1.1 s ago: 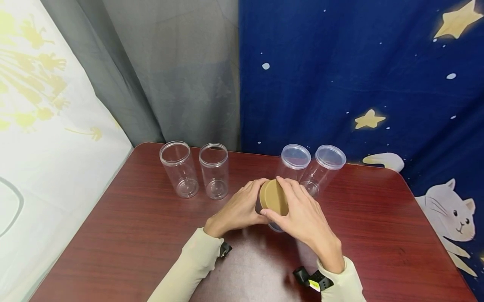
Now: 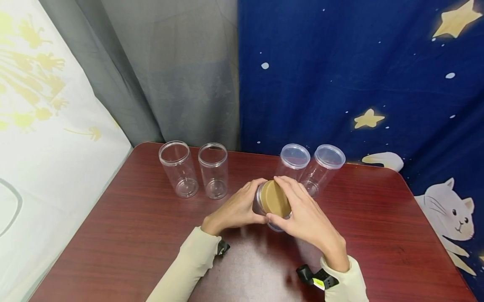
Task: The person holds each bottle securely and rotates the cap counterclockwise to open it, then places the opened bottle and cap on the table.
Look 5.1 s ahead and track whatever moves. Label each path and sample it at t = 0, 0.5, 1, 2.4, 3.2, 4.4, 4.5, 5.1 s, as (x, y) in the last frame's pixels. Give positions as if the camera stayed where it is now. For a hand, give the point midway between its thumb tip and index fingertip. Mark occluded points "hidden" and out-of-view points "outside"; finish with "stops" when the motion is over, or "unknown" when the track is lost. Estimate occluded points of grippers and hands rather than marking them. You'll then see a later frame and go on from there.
gold screw lid: (275, 199) (280, 197) (286, 197) (296, 199) (304, 200) (319, 201) (320, 202) (324, 203)
short clear plastic jar: (259, 200) (261, 195) (261, 191) (258, 186) (252, 183) (248, 182) stops
left hand: (265, 201) (262, 197) (259, 194) (252, 187) (246, 184) (242, 182) stops
right hand: (266, 198) (271, 196) (276, 196) (287, 197) (295, 198) (311, 199) (312, 200) (317, 202)

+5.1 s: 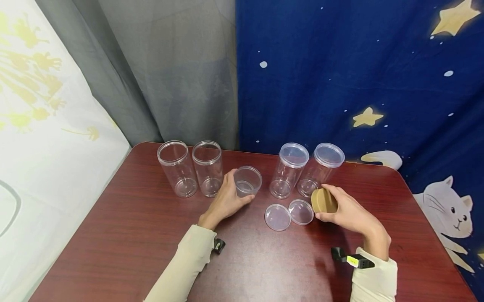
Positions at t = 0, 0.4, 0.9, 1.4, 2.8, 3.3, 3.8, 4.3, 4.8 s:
gold screw lid: (324, 202) (324, 204) (324, 204) (324, 205) (326, 209) (329, 210) stops
left hand: (241, 183) (240, 182) (238, 182) (244, 179) (276, 174) (279, 169) (282, 167) stops
right hand: (316, 201) (316, 202) (316, 203) (316, 204) (319, 207) (322, 207) (319, 206) (321, 208) (324, 210)

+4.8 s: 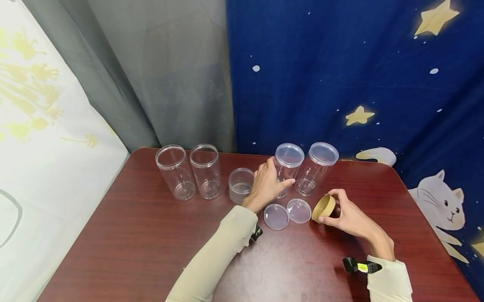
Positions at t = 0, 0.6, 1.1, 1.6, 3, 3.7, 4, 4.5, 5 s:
gold screw lid: (324, 209) (326, 213) (326, 216) (324, 216) (314, 220) stops
tall clear jar with translucent lid: (286, 169) (287, 168) (287, 166) (289, 166) (290, 178) (292, 184) (291, 185) (292, 187) (293, 189)
left hand: (280, 169) (281, 167) (281, 166) (284, 165) (283, 179) (285, 186) (284, 187) (285, 191) (287, 193)
right hand: (321, 207) (325, 212) (324, 217) (322, 217) (321, 202) (299, 180) (295, 177) (294, 178) (294, 183)

